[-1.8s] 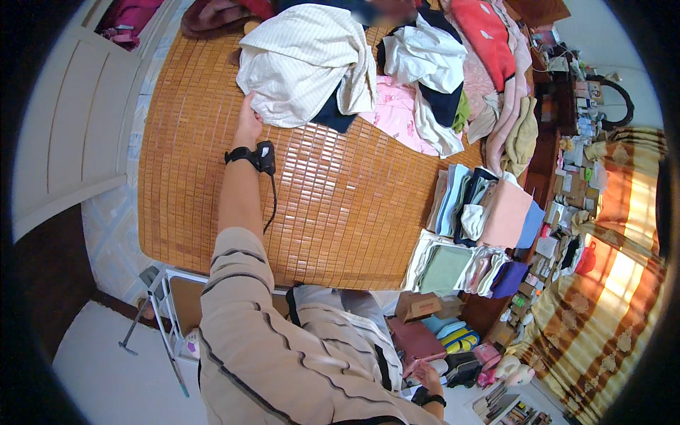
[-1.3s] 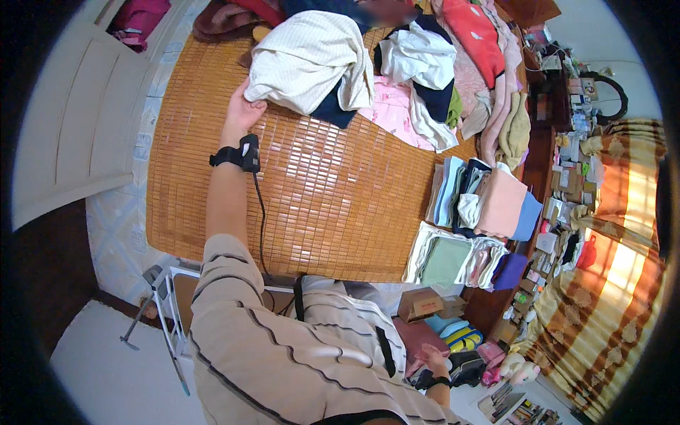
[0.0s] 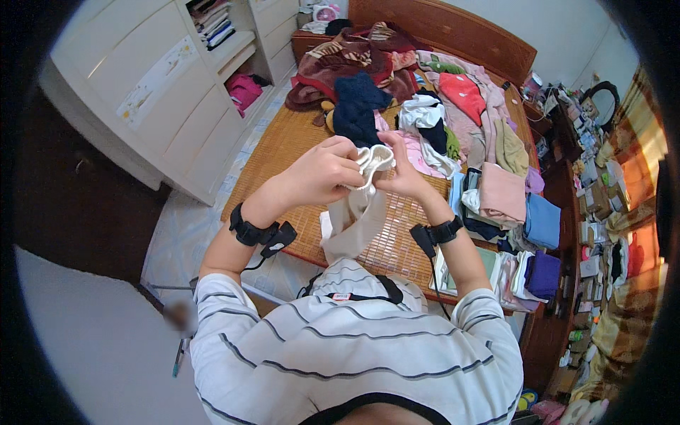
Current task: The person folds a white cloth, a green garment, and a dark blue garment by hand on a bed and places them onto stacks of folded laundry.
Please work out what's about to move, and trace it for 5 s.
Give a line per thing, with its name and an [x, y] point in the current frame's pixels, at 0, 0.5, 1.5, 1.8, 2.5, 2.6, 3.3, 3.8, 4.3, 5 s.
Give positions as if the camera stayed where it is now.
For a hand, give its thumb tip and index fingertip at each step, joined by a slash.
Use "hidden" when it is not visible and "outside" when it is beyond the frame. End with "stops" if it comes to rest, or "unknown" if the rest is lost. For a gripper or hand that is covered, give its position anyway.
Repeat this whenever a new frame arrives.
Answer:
white ribbed pants: [357, 212] [351, 223] [401, 190] [403, 199] [412, 205] [410, 210] [401, 224] [389, 232] [392, 233] [435, 164]
left hand: [345, 189]/[352, 185] [328, 192]/[336, 174] [399, 148]/[409, 132] [403, 151]/[398, 136] [404, 170]/[414, 152] [409, 180]/[417, 159] [388, 169]/[393, 165] [384, 180]/[385, 171] [390, 179]/[397, 179] [425, 90]/[415, 72]
right hand: [373, 182]/[377, 135] [387, 179]/[382, 168] [493, 149]/[498, 132] [497, 153]/[509, 140] [501, 164]/[507, 158] [495, 176]/[504, 171] [426, 216]/[430, 205] [408, 214]/[411, 202] [411, 210]/[422, 194] [492, 93]/[477, 74]

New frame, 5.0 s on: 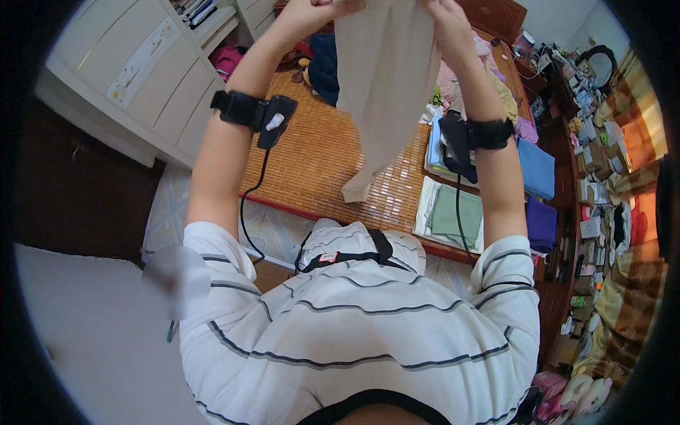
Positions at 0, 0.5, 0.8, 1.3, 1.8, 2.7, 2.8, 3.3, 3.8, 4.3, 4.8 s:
white ribbed pants: [387, 85] [373, 75] [365, 81] [301, 74] [214, 58] [332, 175] [335, 176] [326, 165] [321, 163] stops
left hand: [348, 7]/outside outside unknown

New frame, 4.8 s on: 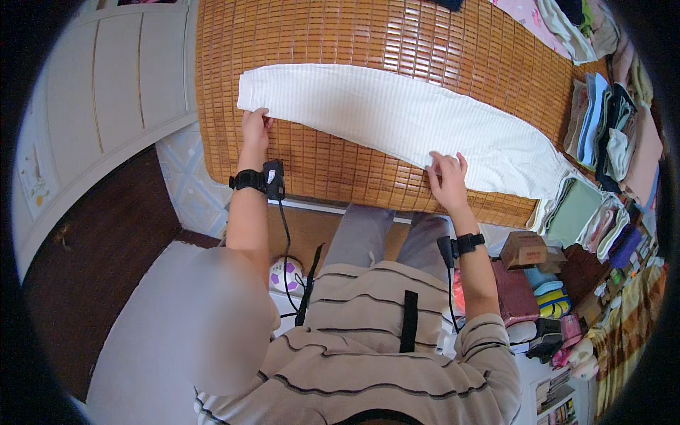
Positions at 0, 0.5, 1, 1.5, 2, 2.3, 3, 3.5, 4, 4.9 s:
white ribbed pants: [398, 119] [404, 118] [409, 120] [496, 151] [495, 153] [492, 150] [499, 156] [492, 154] [445, 129] [435, 146]
left hand: [265, 110]/[259, 104] [262, 99]/[256, 100] [269, 100]/[261, 86] [458, 171]/[476, 156] [448, 180]/[442, 163] [443, 175]/[430, 159] [434, 194]/[433, 181] [439, 130]/[455, 110] [396, 193]/[383, 177] [394, 216]/[390, 202]
right hand: [432, 167]/[432, 156] [432, 147]/[441, 106] [418, 144]/[438, 104] [481, 137]/[477, 116] [550, 185]/[549, 162] [544, 174]/[546, 165] [548, 175]/[564, 164] [473, 175]/[488, 153] [457, 162]/[453, 134] [446, 217]/[444, 209]

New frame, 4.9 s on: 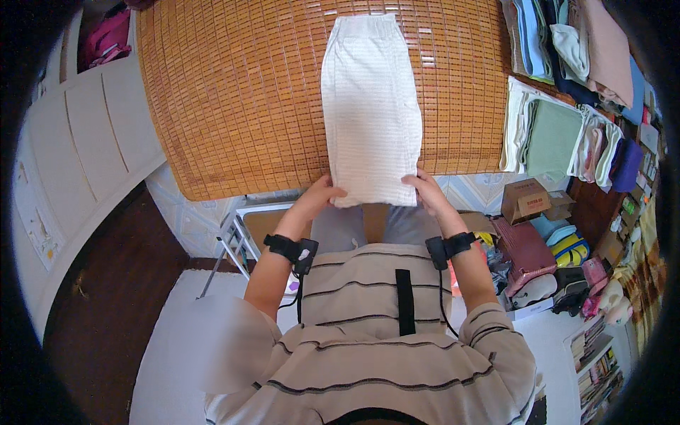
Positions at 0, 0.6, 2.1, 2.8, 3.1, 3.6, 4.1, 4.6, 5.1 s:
white ribbed pants: [371, 112] [372, 98] [381, 79] [399, 116] [430, 130] [516, 157] [548, 138] [557, 141] [546, 136]
left hand: [345, 190]/[343, 178] [313, 107]/[334, 102] [367, 59]/[350, 29] [372, 118]/[351, 120] [392, 145]/[387, 146] [460, 158]/[459, 144] [530, 140]/[515, 124] [536, 150]/[535, 112] [530, 146]/[540, 114]
right hand: [403, 179]/[403, 172] [432, 104]/[413, 103] [405, 124]/[429, 115] [428, 122]/[427, 111] [460, 149]/[458, 121] [556, 189]/[551, 152] [567, 146]/[567, 138] [565, 143]/[577, 130] [552, 129]/[562, 117]

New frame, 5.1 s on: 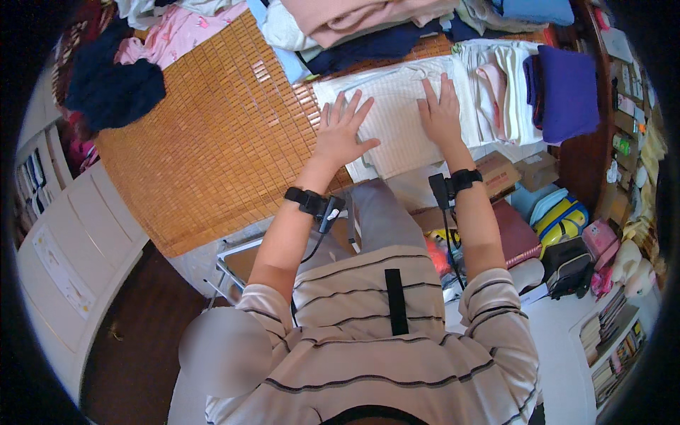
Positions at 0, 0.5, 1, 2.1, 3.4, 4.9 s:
dark navy drawstring pants: hidden outside outside [133, 33] [160, 247] [176, 397]
left hand: [377, 141]/[371, 99] [315, 162]/[297, 139] [244, 165]/[206, 145] [226, 143]/[194, 128] [187, 265]/[183, 252] [191, 372]/[154, 352]
right hand: [421, 102]/[424, 80] [380, 122]/[373, 96] [264, 105]/[247, 83] [153, 36]/[157, 28] [164, 185]/[172, 188] [173, 321]/[102, 303]

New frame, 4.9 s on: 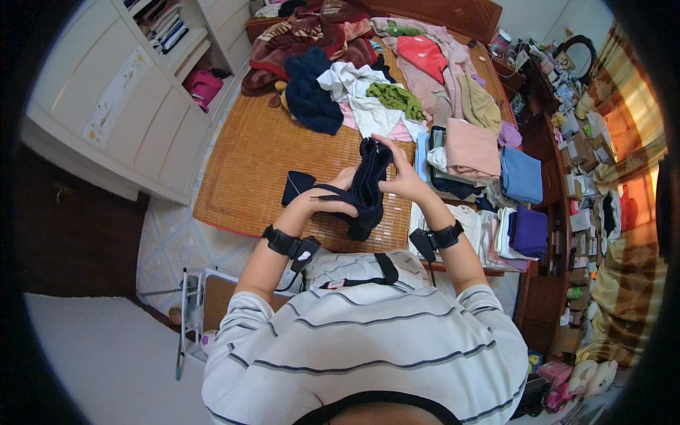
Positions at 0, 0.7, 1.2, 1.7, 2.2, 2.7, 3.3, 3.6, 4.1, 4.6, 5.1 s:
dark navy drawstring pants: [363, 193] [363, 181] [359, 106] [361, 108] [339, 114] [232, 69] [263, 92] [300, 186] [315, 201] [298, 184] [310, 194]
left hand: [359, 209]/[371, 173] [356, 176]/[360, 156] [349, 31]/[339, 14] outside outside outside [237, 121]/[236, 91] [325, 241]/[323, 223] [313, 239]/[312, 221] [288, 218]/[276, 214] [318, 246]/[317, 248]
right hand: [380, 184]/[377, 135] [374, 161]/[385, 132] [411, 41]/[412, 13] unknown

